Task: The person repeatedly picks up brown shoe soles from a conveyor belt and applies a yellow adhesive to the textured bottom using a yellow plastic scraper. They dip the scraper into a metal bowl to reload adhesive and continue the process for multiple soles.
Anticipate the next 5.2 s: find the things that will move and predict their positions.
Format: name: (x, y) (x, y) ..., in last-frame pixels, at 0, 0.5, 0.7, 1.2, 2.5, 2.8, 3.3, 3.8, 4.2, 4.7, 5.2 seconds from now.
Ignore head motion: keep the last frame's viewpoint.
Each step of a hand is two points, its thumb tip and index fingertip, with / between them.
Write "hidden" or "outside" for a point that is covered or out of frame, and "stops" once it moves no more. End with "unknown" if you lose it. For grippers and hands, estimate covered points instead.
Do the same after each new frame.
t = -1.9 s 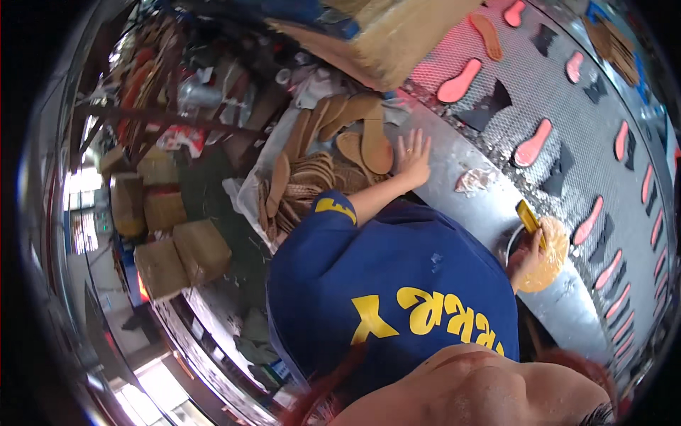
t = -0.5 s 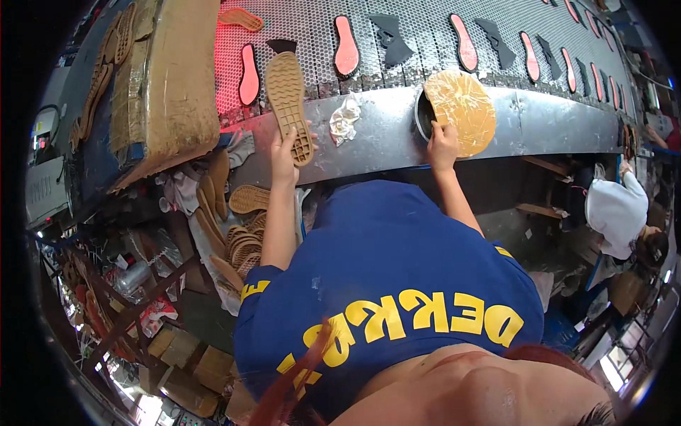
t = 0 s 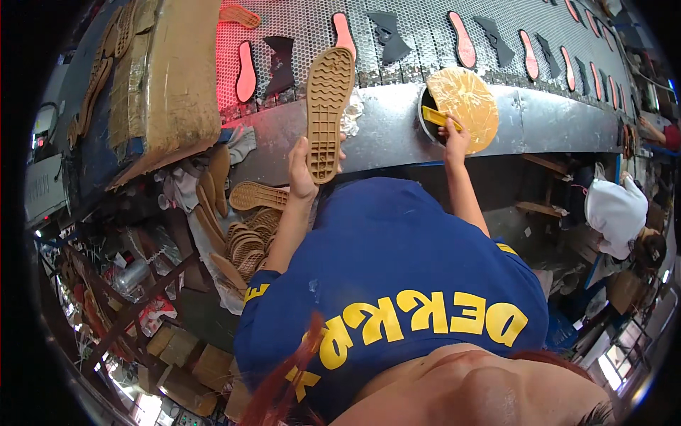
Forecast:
brown rubber shoe sole: (326, 112) (348, 110) (349, 111) (355, 113) (342, 99) (339, 93) (340, 98) (350, 100) (347, 103) (338, 113) (358, 124)
yellow plastic glue scraper: (438, 118) (441, 72) (394, 70) (384, 67) (337, 160) (353, 123) (344, 134) (357, 128) (354, 137) (341, 163) (355, 169)
left hand: (300, 136)/(332, 127) (302, 131)/(348, 118) (303, 134)/(351, 119) (322, 142)/(355, 124) (283, 113)/(343, 104) (280, 113)/(338, 107) (277, 113)/(337, 104) (283, 110)/(344, 104) (280, 110)/(346, 105) (272, 110)/(345, 106) (298, 99)/(367, 118)
right hand: (447, 120)/(445, 115) (464, 95)/(456, 79) (398, 97)/(407, 77) (386, 92)/(394, 75) (361, 193)/(356, 172) (366, 157)/(369, 135) (361, 163)/(364, 149) (371, 156)/(378, 141) (368, 163)/(376, 148) (363, 193)/(368, 175) (391, 180)/(391, 169)

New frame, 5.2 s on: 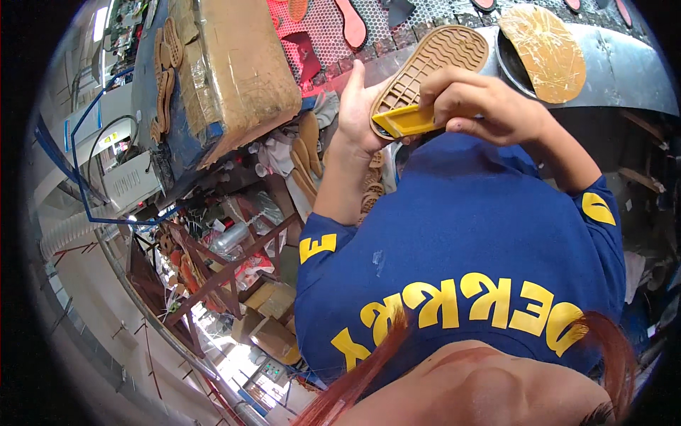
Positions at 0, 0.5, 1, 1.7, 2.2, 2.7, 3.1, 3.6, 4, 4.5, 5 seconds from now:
brown rubber shoe sole: (424, 75) (417, 112) (409, 56) (384, 42) (365, 86) (359, 96) (368, 96) (380, 94) (385, 97) (398, 72) (415, 71)
yellow plastic glue scraper: (406, 120) (427, 127) (540, 30) (519, 68) (515, 65) (488, 50) (459, 47) (431, 68) (413, 83) (394, 96) (392, 98)
left hand: (352, 61)/(427, 67) (366, 54)/(450, 82) (334, 64)/(410, 60) (348, 69)/(387, 44) (402, 97)/(365, 59) (407, 100)/(353, 66) (422, 114)/(368, 57) (433, 93)/(395, 43) (369, 39)/(397, 30) (401, 54)/(396, 36) (449, 75)/(432, 37)
right hand: (448, 130)/(446, 117) (471, 116)/(470, 113) (564, 47)/(555, 34) (515, 80)/(514, 68) (521, 72)/(519, 65) (513, 67)/(506, 50) (477, 71)/(477, 51) (446, 116)/(453, 77) (423, 133)/(435, 94) (411, 154)/(419, 112) (412, 155)/(421, 116)

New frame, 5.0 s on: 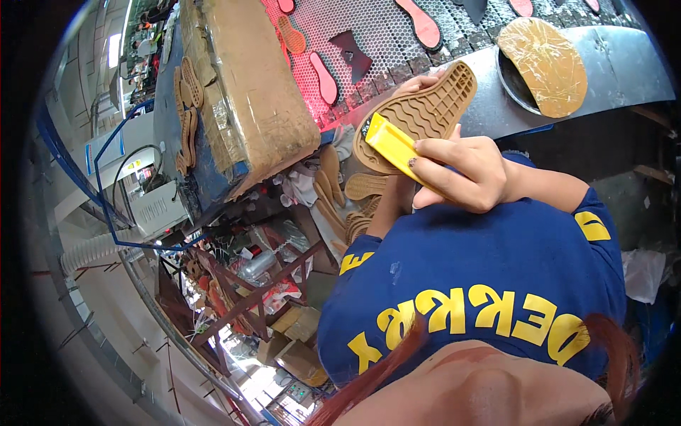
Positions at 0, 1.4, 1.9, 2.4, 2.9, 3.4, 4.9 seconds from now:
brown rubber shoe sole: (417, 113) (394, 127) (393, 122) (393, 117) (393, 113) (384, 120) (379, 94)
yellow plastic glue scraper: (396, 147) (450, 124) (401, 151) (400, 147) (470, 74) (418, 53) (440, 57)
left hand: (449, 114)/(430, 77) (453, 142)/(432, 80) unknown
right hand: (417, 196)/(422, 162) (468, 152)/(477, 127) (422, 192)/(423, 155) (418, 187)/(420, 152) (496, 87)/(500, 75) (424, 61)/(416, 47) (447, 58)/(444, 47)

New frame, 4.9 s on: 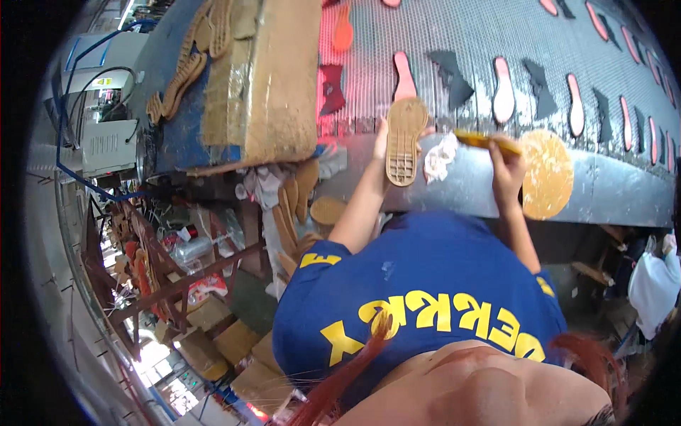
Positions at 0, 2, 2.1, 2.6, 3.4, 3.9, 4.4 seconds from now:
brown rubber shoe sole: (404, 138) (348, 30) stops
yellow plastic glue scraper: (484, 142) (567, 242) (564, 247) (562, 252) (570, 232) (566, 232) hidden
taped cardboard lid: (545, 174) (594, 199) (592, 207) (585, 207) (568, 181) (553, 172) (553, 172)
round metal bowl: hidden (543, 178) (542, 175) (543, 171) (539, 168) (518, 168) (518, 168)
left hand: (379, 113)/(416, 110) (514, 174)/(515, 171) (511, 171)/(512, 170) (509, 172)/(512, 172) (517, 180)/(516, 180) (477, 169)/(477, 160) (371, 192)/(355, 182)
right hand: (490, 146)/(491, 136) (588, 229)/(584, 229) (583, 236)/(580, 236) (582, 240)/(579, 238) (587, 210)/(583, 207) (582, 208)/(582, 205) (591, 179)/(593, 172)

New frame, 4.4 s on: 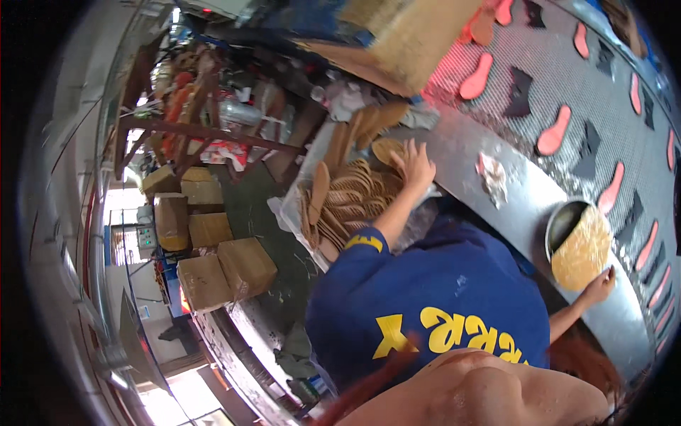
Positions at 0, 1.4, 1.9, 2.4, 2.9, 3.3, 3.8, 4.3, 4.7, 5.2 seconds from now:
brown rubber shoe sole: (389, 152) (492, 147) (517, 148) (541, 155) (567, 174) (568, 178) (567, 179) (560, 166) (554, 164) (554, 165)
yellow plastic glue scraper: hidden (545, 219) (561, 220) (584, 210) (586, 177) (585, 175) (561, 177) (533, 188) (522, 197) (519, 203)
left hand: (430, 161)/(422, 144) (459, 141)/(477, 150) (481, 150)/(496, 151) (494, 144)/(522, 163) (512, 157)/(545, 184) (513, 158)/(544, 187) (512, 150)/(545, 180) (503, 138)/(538, 159) (504, 135)/(542, 156) (514, 132)/(547, 156)
right hand: (609, 270)/(612, 267) (546, 225)/(550, 221) (559, 228)/(563, 223) (593, 231)/(592, 219) (581, 201)/(592, 193) (581, 199)/(591, 190) (563, 208)/(573, 196) (530, 216)/(543, 202) (519, 224)/(533, 210) (520, 232)/(531, 215)

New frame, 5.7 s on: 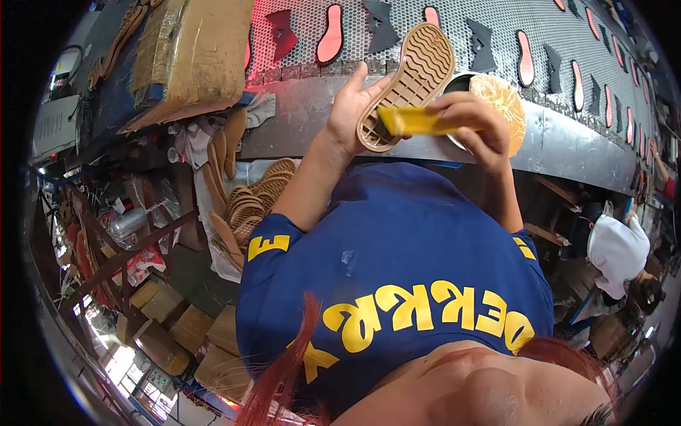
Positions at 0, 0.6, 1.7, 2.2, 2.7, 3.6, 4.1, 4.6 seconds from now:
brown rubber shoe sole: (411, 85) (411, 79) (410, 120) (397, 90) (322, 106) (329, 104) (334, 109) (336, 112)
yellow plastic glue scraper: (415, 120) (420, 107) (404, 147) (478, 71) (462, 126) (442, 89) (426, 73) (376, 84)
left hand: (359, 64)/(415, 70) (357, 60)/(415, 66) (379, 75)/(439, 106) (369, 76)/(410, 86) (357, 108)/(322, 67) (368, 109)/(359, 65) (371, 112)/(361, 63) (313, 93)/(344, 60)
right hand: (455, 132)/(444, 119) (436, 133)/(444, 114) (449, 135)/(436, 134) (515, 83)/(505, 70) (460, 131)/(462, 122) (459, 126)/(456, 101) (435, 106)/(437, 86) (380, 133)/(396, 103)

